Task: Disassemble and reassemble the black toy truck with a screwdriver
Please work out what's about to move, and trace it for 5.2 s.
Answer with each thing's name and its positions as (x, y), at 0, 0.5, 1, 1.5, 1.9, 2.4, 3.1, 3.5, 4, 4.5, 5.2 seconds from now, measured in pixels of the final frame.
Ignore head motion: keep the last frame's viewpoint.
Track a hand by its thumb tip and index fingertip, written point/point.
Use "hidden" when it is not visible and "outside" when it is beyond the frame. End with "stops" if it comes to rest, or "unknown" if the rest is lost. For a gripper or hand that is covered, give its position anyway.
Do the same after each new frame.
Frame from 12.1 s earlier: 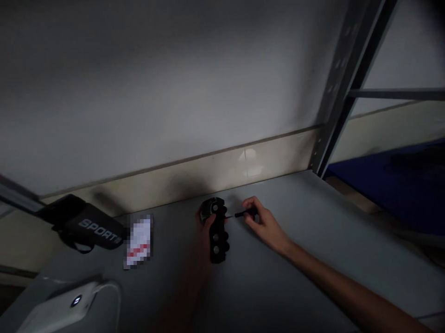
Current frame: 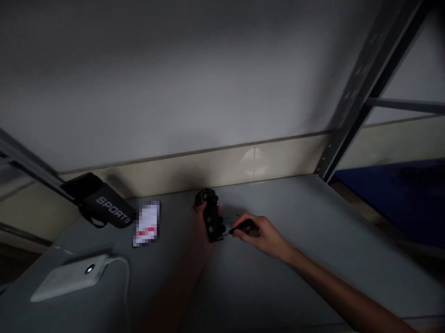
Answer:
right hand: (234, 232)/(233, 231) (237, 225)/(237, 238) (237, 228)/(234, 227) (240, 225)/(239, 228) (241, 225)/(242, 228) (240, 226)/(240, 225) (238, 228)/(239, 226) (239, 226)/(239, 226) (238, 229)/(239, 228) (238, 230)/(239, 228) (240, 226)/(240, 227)

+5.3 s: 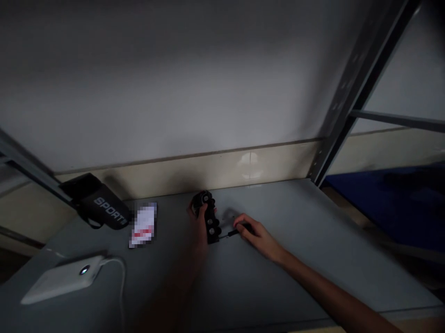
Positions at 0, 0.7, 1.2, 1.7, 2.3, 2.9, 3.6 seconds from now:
small black-handled screwdriver: (236, 232) (236, 233) (236, 233) (236, 230) (238, 230) (247, 224) (244, 226)
right hand: (236, 226)/(235, 228) (234, 229)/(234, 231) (235, 225)/(235, 228) (236, 224)/(235, 226) (239, 220)/(237, 225) (245, 220)/(243, 225) (242, 218)/(241, 221)

